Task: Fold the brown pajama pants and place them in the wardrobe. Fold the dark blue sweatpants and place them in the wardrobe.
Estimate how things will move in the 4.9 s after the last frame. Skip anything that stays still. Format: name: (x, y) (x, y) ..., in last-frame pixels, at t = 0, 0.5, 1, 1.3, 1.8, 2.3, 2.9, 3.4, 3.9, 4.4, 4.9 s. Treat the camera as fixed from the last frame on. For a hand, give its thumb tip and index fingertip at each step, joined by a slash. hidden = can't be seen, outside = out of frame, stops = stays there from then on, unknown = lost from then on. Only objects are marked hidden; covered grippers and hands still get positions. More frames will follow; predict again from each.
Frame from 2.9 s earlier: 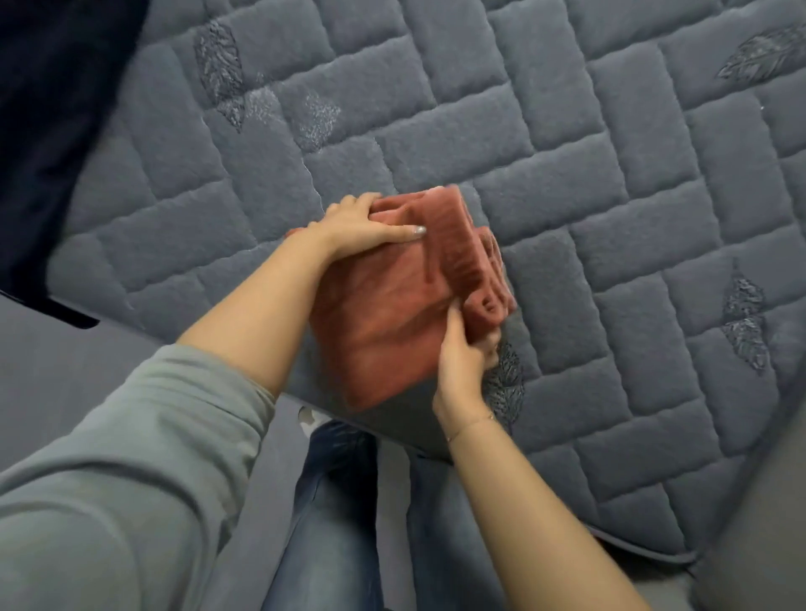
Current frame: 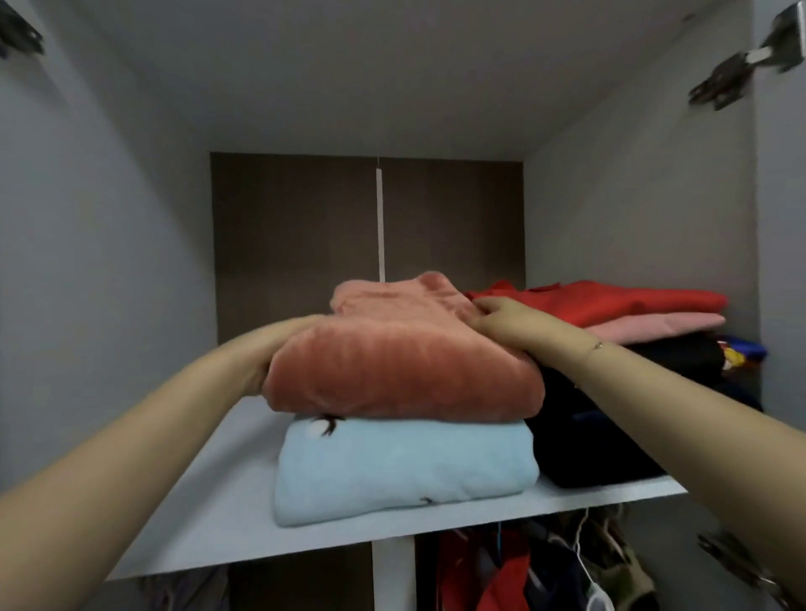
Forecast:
brown pajama pants: (403, 353) (408, 358) (413, 363) (427, 359) (410, 411) hidden hidden hidden hidden hidden hidden

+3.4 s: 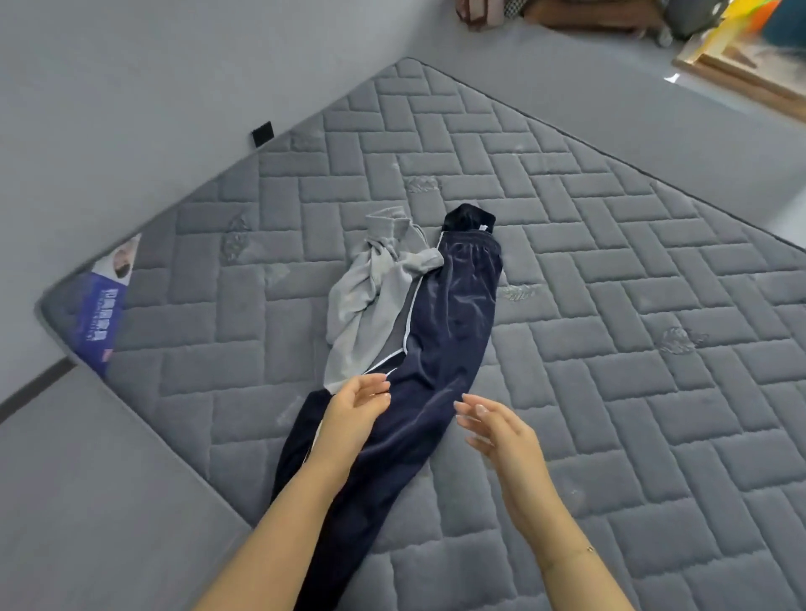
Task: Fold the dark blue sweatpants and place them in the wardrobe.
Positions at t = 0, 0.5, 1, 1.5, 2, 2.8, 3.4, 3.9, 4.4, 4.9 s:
shiny dark blue sweatpants with white stripes: (422, 384) (422, 391) (482, 473) (499, 519) (546, 525) (636, 568) outside outside outside outside
left hand: (386, 398)/(389, 379) (412, 373)/(413, 373) (533, 573)/(533, 568) (486, 536)/(466, 517) (584, 548)/(577, 564) (661, 507)/(609, 490) outside (620, 513)/(610, 495) (529, 507)/(519, 513) (522, 562)/(501, 566)
right hand: (476, 409)/(459, 399) (442, 406)/(439, 411) (572, 503)/(560, 499) (533, 541)/(536, 539) outside (744, 610)/(734, 608) outside (739, 561)/(728, 548) (670, 552)/(667, 556) (575, 505)/(564, 486)

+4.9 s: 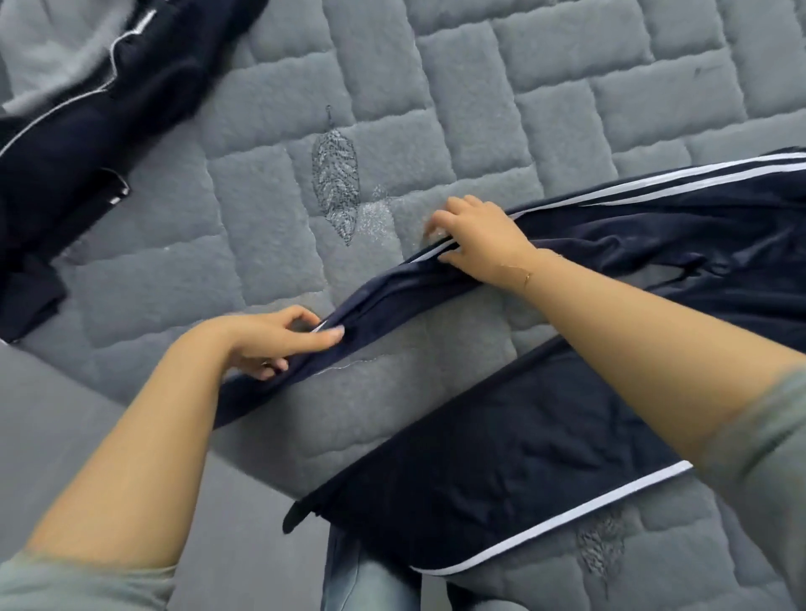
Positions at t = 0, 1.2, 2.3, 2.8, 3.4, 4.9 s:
shiny dark blue sweatpants with white stripes: (542, 378) (577, 432) (568, 452) (557, 465) (640, 455) (763, 441)
left hand: (340, 326)/(324, 337) outside/(329, 597) (330, 584)/(342, 561) (276, 594)/(284, 573) (638, 407)/(622, 375) outside
right hand: (440, 252)/(431, 229) (544, 506)/(541, 499) (545, 433)/(549, 452) (499, 535)/(498, 536) (737, 441)/(734, 427) outside

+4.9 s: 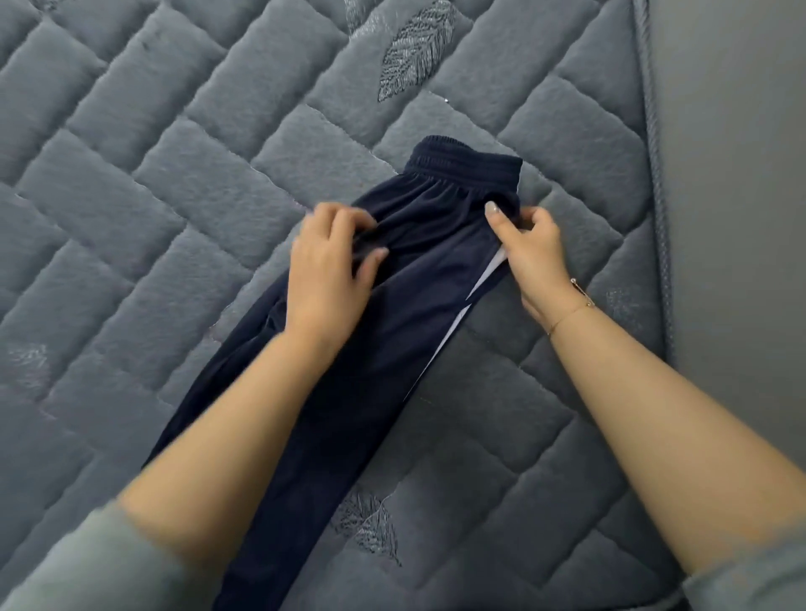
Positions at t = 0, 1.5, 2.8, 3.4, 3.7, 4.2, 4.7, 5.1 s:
shiny dark blue sweatpants with white stripes: (359, 365) (359, 332) (291, 470) (287, 480) (275, 488) (264, 506) (203, 561) (272, 429)
left hand: (381, 249)/(369, 224) (425, 145)/(424, 161) outside/(192, 604) outside outside outside (116, 478)/(156, 465) (251, 509)/(253, 499)
right hand: (486, 207)/(498, 215) (487, 177)/(480, 186) outside outside/(326, 609) outside outside (335, 515)/(329, 501) (378, 403)/(394, 372)

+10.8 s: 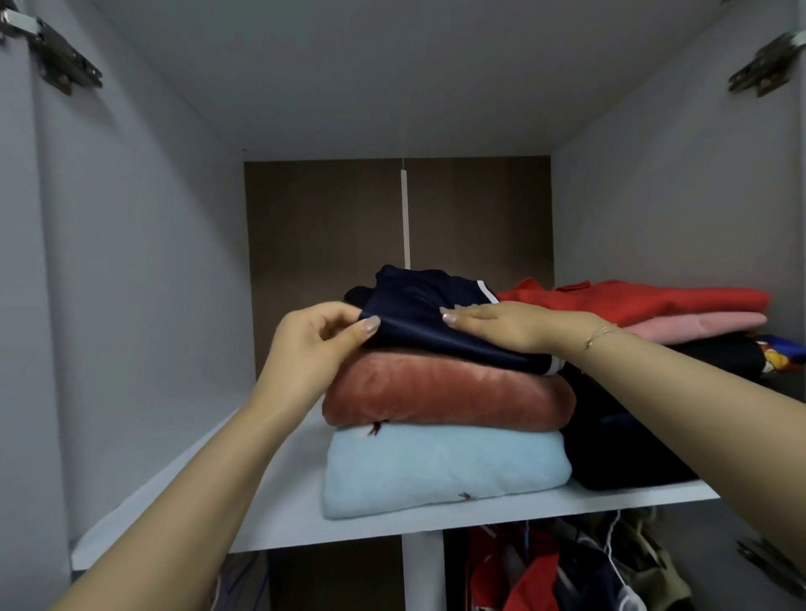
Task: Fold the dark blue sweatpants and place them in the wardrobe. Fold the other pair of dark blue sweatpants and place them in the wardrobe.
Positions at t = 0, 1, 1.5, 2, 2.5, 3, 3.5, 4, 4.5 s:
shiny dark blue sweatpants with white stripes: (435, 321) (507, 434) hidden hidden hidden hidden hidden hidden hidden

